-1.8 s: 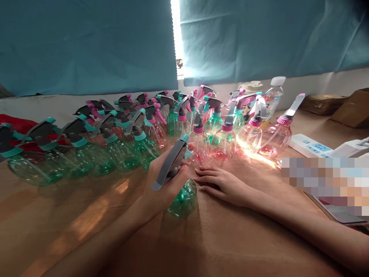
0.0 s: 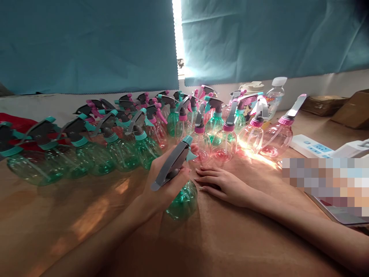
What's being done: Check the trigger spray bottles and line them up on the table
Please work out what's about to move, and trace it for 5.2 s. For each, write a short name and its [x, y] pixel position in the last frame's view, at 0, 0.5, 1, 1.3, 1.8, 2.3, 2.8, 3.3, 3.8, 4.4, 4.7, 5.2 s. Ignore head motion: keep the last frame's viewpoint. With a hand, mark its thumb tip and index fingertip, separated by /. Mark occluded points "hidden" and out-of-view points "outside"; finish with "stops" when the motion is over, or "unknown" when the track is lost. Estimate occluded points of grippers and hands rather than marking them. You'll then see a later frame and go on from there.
green spray bottle with gray and teal trigger: [179, 183] [180, 183] [183, 181] [183, 181] [183, 182] [184, 182] [188, 181] [192, 181] [192, 181] [166, 183] [162, 175] [168, 156]
left hand: [188, 169]/[197, 154] [192, 170]/[199, 157] [191, 165]/[196, 162] [191, 165]/[195, 166] [195, 167]/[195, 159] [190, 167]/[195, 165] [196, 163]/[200, 148] [196, 160]/[196, 155] [198, 161]/[194, 147] [177, 163]/[167, 141] [172, 158]/[162, 137] [169, 160]/[162, 135]
right hand: [203, 190]/[194, 182] [203, 190]/[194, 182] [203, 190]/[194, 182] [203, 189]/[194, 181] [203, 190]/[194, 181] [202, 189]/[194, 182] [203, 188]/[195, 182] [210, 206]/[194, 174] [189, 223]/[189, 173] [169, 209]/[168, 173] [167, 197]/[166, 167] [173, 171]/[171, 146]

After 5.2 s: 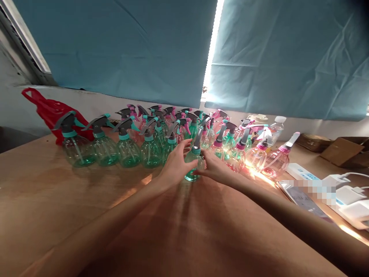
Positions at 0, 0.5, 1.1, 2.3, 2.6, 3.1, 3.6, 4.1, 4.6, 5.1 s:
green spray bottle with gray and teal trigger: [194, 158] [193, 151] [194, 146] stops
pink spray bottle with gray and pink trigger: [216, 150] [216, 150] [216, 150] [223, 171] [225, 184] [214, 178] [217, 176] [217, 178] stops
left hand: [198, 160]/[194, 141] [181, 164]/[181, 157] [189, 166]/[187, 162] [235, 165]/[222, 144] [238, 171]/[237, 157] [224, 163]/[228, 152] [228, 165]/[233, 153] [227, 167]/[234, 157] [219, 169]/[222, 169] [230, 169]/[233, 159]
right hand: [193, 172]/[193, 151] [194, 162]/[196, 150] [201, 162]/[202, 148] [221, 177]/[223, 166] [229, 199]/[225, 178] [230, 196]/[223, 185] [230, 196]/[222, 182] [230, 197]/[223, 182] stops

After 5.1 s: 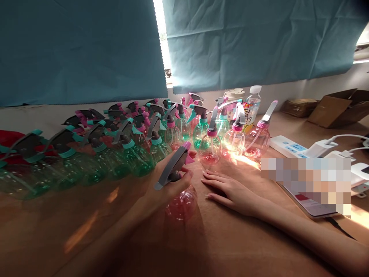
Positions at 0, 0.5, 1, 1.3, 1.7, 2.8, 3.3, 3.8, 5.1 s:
left hand: [191, 172]/[195, 158] [194, 176]/[199, 156] [187, 176]/[196, 169] [187, 177]/[193, 154] [188, 177]/[197, 155] [188, 177]/[194, 169] [189, 175]/[193, 174] [189, 174]/[194, 176] [190, 175]/[197, 176]

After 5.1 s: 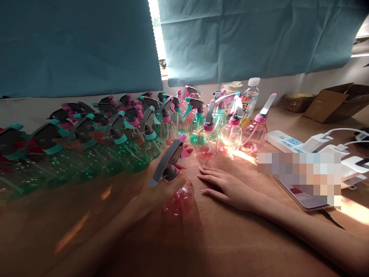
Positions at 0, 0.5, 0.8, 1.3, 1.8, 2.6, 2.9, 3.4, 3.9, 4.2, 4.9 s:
left hand: [185, 172]/[192, 172] [181, 174]/[188, 164] [184, 174]/[191, 156] [184, 174]/[193, 171] [183, 173]/[191, 172] [183, 172]/[190, 157] [184, 173]/[193, 148] [182, 176]/[192, 157] [181, 175]/[187, 160] [185, 175]/[197, 153] unknown

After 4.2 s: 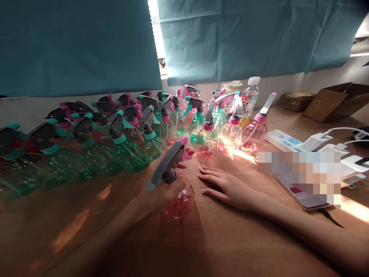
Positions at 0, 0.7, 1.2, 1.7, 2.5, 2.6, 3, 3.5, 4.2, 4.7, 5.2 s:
pink spray bottle with gray and pink trigger: [175, 182] [175, 182] [176, 182] [177, 182] [176, 184] [175, 183] [176, 183] [176, 183] [178, 183] [179, 184] [189, 173]

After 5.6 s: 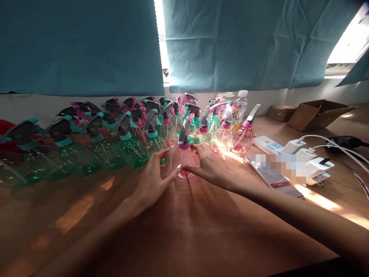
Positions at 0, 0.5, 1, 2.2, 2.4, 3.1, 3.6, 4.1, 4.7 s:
pink spray bottle with gray and pink trigger: [184, 154] [179, 143] [178, 141] [181, 135] stops
pink spray bottle with gray and pink trigger: [203, 138] [203, 138] [203, 138] [201, 137] [201, 138] [204, 169] [193, 177] [192, 171] [190, 172]
left hand: [178, 167]/[170, 150] [174, 194]/[179, 181] [177, 191]/[181, 178] [182, 167]/[185, 158] [182, 168]/[184, 158] [215, 167]/[206, 143] [203, 164]/[206, 151] [197, 160]/[203, 153] [198, 162]/[200, 156]
right hand: [183, 167]/[187, 146] [178, 153]/[184, 137] [177, 151]/[181, 134] [196, 142]/[204, 132] [196, 142]/[204, 133] [200, 182]/[204, 164] [204, 187]/[202, 163] [202, 183]/[201, 164] [203, 183]/[202, 163]

